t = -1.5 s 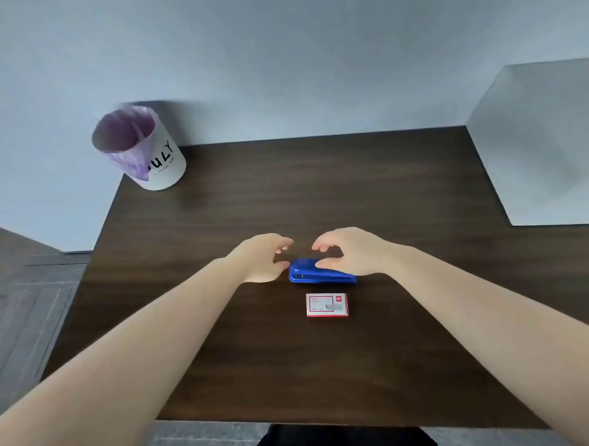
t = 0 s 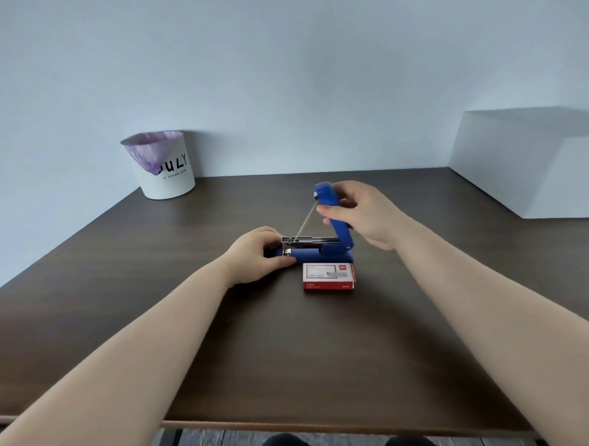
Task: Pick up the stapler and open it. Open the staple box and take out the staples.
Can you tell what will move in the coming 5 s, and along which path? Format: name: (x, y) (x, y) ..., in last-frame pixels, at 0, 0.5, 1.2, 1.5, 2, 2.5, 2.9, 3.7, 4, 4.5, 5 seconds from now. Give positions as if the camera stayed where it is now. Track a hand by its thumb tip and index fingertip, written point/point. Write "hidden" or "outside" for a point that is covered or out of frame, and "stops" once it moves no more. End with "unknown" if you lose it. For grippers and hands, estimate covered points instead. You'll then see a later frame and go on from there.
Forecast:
red and white staple box: (329, 276) (329, 276) (329, 276) (329, 276) (323, 280) (310, 278) (309, 281) stops
silver strip of staples: hidden hidden hidden hidden hidden (340, 280) (342, 286) (339, 284) (336, 282) (346, 247) (338, 251)
left hand: (294, 258)/(287, 250) (289, 262)/(283, 250) (283, 255)/(284, 232) (299, 255)/(296, 248) (315, 298)/(313, 270) (297, 292)/(295, 269) (296, 295)/(294, 272) (298, 295)/(297, 272) stops
right hand: (318, 210)/(316, 198) (384, 236)/(379, 227) (355, 261)/(351, 247) (348, 292)/(340, 261) (340, 290)/(336, 267) (364, 286)/(360, 263) (358, 296)/(354, 264) (346, 282)/(337, 281) (341, 281)/(339, 284) (349, 254)/(349, 249) (346, 254)/(342, 255)

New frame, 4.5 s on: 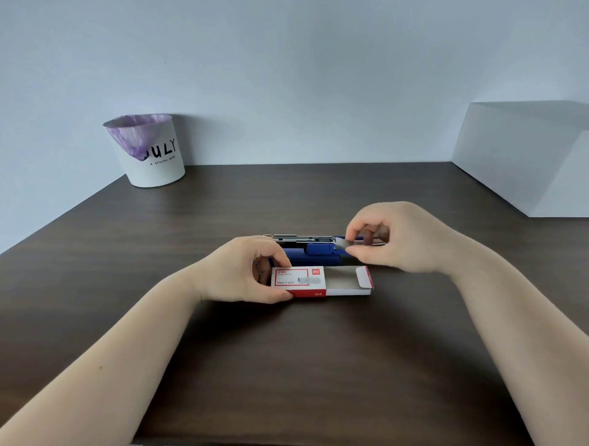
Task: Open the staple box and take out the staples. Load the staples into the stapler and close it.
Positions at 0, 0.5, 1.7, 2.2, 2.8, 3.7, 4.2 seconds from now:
blue stapler: (315, 249) (315, 249) (302, 253) (298, 253) (296, 252) (310, 248) (304, 244)
silver strip of staples: (343, 243) (334, 248) (301, 237) hidden hidden hidden hidden
left hand: (290, 296)/(291, 271) (292, 295)/(293, 269) (270, 258)/(274, 238) (271, 258)/(275, 241) (271, 258)/(274, 240) (270, 258)/(271, 244) (271, 260)/(270, 244)
right hand: (347, 251)/(347, 246) (343, 251)/(339, 252) (311, 230)/(305, 235) (299, 241)/(293, 232) (300, 233)/(292, 243) (364, 249)/(373, 241) (296, 221)/(288, 187)

